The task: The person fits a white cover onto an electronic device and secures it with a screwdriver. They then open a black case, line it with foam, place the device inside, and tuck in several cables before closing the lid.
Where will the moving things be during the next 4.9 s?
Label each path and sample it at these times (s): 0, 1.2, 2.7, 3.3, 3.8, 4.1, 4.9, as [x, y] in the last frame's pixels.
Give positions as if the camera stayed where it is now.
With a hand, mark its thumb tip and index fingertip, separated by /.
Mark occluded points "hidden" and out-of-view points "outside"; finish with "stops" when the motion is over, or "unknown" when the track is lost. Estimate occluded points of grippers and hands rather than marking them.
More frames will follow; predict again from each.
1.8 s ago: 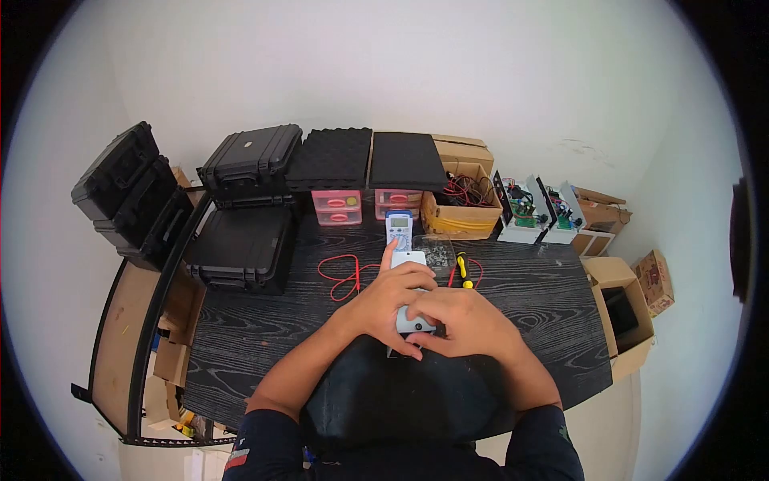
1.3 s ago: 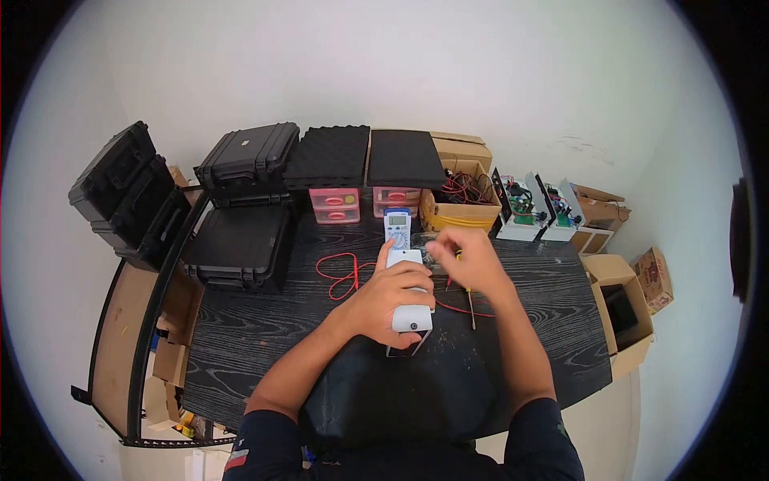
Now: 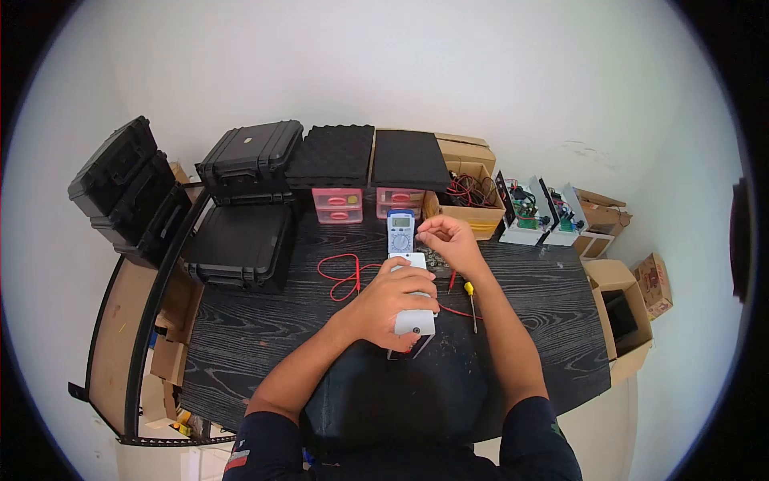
yellow and black screwdriver: [469, 287] [469, 287] [482, 293] [486, 296] [487, 296] [494, 299] [495, 300]
small screw: [416, 233] [410, 253] hidden hidden hidden hidden hidden
left hand: [415, 341]/[433, 314] [416, 342]/[435, 313] [421, 336]/[442, 311] [425, 338]/[445, 312] [432, 338]/[449, 314] stops
right hand: [420, 239]/[420, 232] [429, 244]/[436, 238] [493, 294]/[500, 249] [479, 311]/[490, 267] [485, 311]/[485, 268] [484, 316]/[495, 274] [488, 319]/[502, 275]

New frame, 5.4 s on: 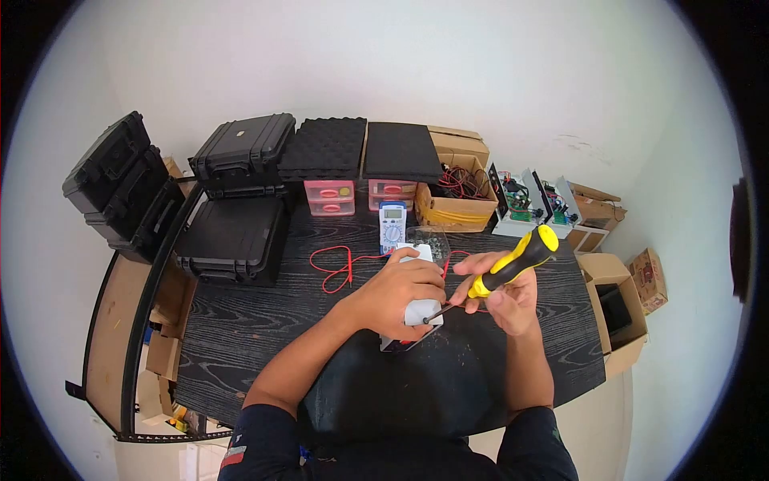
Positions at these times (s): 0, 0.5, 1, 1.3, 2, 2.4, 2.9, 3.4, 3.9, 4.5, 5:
yellow and black screwdriver: [482, 286] [478, 286] [494, 250] [469, 193] [462, 195] [458, 199] [450, 190] [445, 189] [441, 186] [448, 189] [450, 191]
right hand: [482, 302]/[483, 260] [470, 305]/[480, 271] [508, 253]/[490, 222] [477, 187]/[469, 164] [467, 191]/[459, 166] [458, 200]/[453, 172] [444, 184]/[444, 173] [437, 182]/[441, 171] [440, 182]/[442, 168] stops

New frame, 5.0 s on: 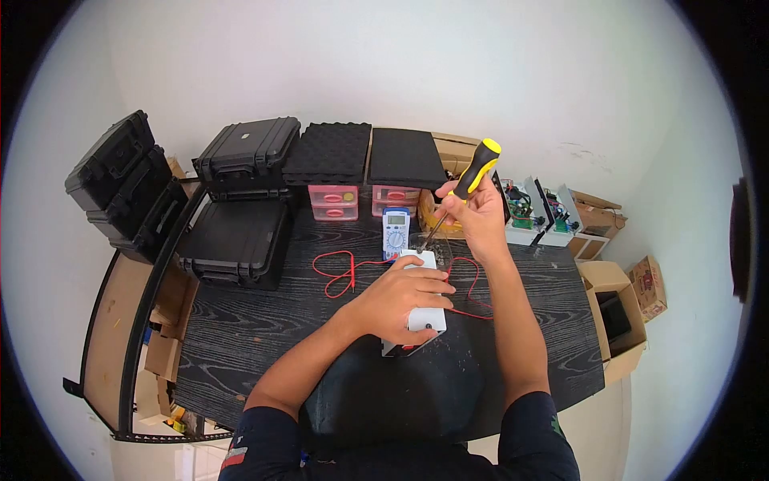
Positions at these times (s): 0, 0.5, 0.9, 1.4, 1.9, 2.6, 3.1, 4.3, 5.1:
white electronic device box: [418, 304] [418, 305] [419, 304] [418, 305] [419, 305] [419, 305] [418, 305] [419, 304] [374, 311]
yellow and black screwdriver: [457, 198] [454, 198] [454, 198] [451, 196] [452, 197] [455, 199] [454, 197] [467, 270] [467, 274]
right hand: [451, 191]/[449, 181] [450, 197]/[451, 181] [442, 199]/[445, 179] [445, 203]/[446, 181] [447, 199]/[453, 175] [438, 203]/[450, 176] [449, 197]/[446, 180] [461, 269]/[468, 261] [413, 333]/[412, 306]

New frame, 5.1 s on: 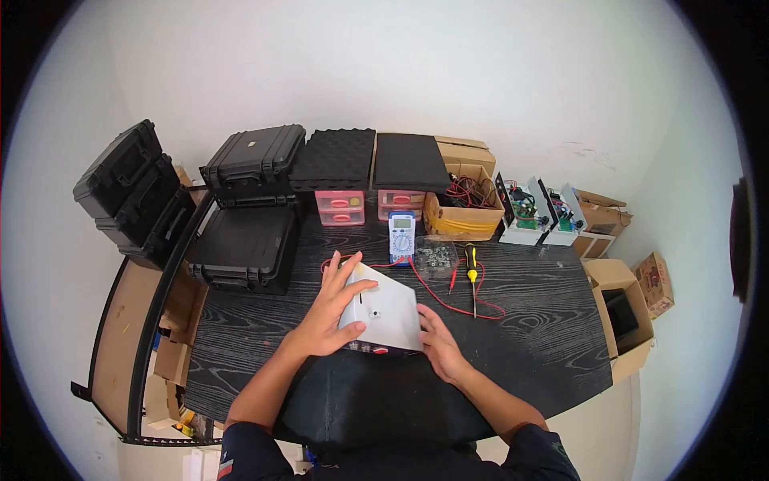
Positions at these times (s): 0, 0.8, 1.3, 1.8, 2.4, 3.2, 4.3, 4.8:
white electronic device box: [381, 311] [408, 340] [423, 345] [474, 363] [541, 342] stops
black hard case: [244, 248] [244, 248] [244, 248] [244, 248] [244, 248] [240, 259] [268, 342] [379, 350]
left hand: [368, 327]/[374, 289] [375, 357]/[370, 308] [361, 363]/[362, 304] [407, 383]/[427, 342] [273, 298]/[265, 284] [250, 313]/[240, 307] [242, 375]/[223, 327] [336, 408]/[331, 353]
right hand: [420, 334]/[418, 307] [434, 365]/[444, 333] [367, 381]/[389, 325] [425, 398]/[441, 350] [513, 371]/[527, 329] [490, 361]/[488, 345] [465, 373]/[462, 361] [432, 418]/[422, 385]

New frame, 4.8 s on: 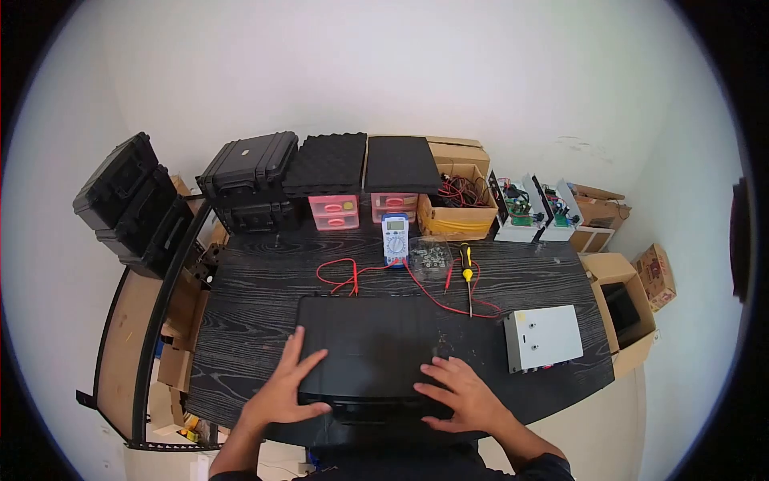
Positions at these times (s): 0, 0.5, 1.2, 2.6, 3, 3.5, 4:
black hard case: [370, 351] [400, 340] [399, 336] [393, 310] stops
flat black foam sheet: [401, 162] [401, 162] [401, 162] [418, 113] [414, 198] [396, 321] [397, 326]
left hand: [332, 410]/[326, 355] [363, 408]/[369, 373] [356, 382]/[357, 351] [343, 244]/[328, 222] [328, 255]/[312, 223] [365, 328]/[365, 297] [375, 329]/[370, 288]
right hand: [428, 418]/[416, 385] [443, 391]/[421, 365] [465, 385]/[464, 336] [456, 131]/[455, 124] [505, 171]/[504, 163] [460, 285]/[453, 279] [446, 301]/[442, 282]

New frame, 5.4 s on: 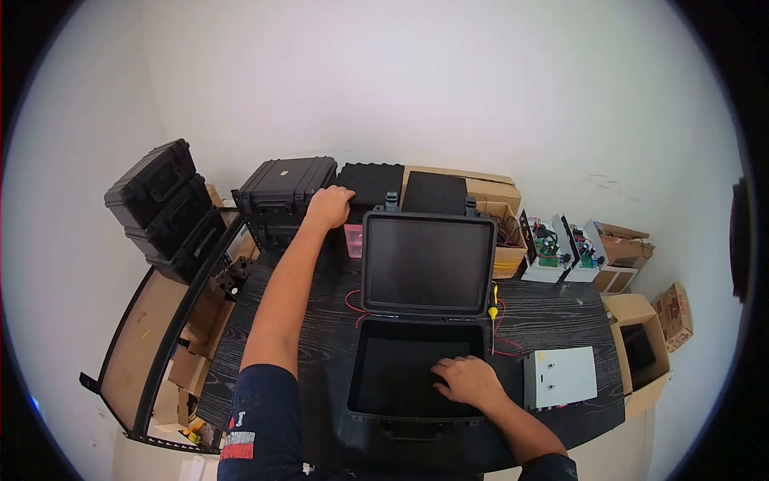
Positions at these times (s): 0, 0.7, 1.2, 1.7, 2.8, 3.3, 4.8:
black egg-crate foam sheet: [368, 185] [411, 177] [427, 264] [428, 264] [427, 266] [427, 265] [445, 255]
left hand: [347, 202]/[351, 193] [330, 198]/[344, 181] [385, 303]/[393, 272] [392, 297]/[399, 250] [398, 305]/[403, 268] [399, 305]/[404, 270] [404, 308]/[404, 272]
right hand: [438, 386]/[437, 371] [471, 350]/[480, 334] [452, 340]/[457, 312] [448, 343]/[453, 315] [461, 274]/[466, 243] [451, 332]/[454, 311] [458, 334]/[463, 312]

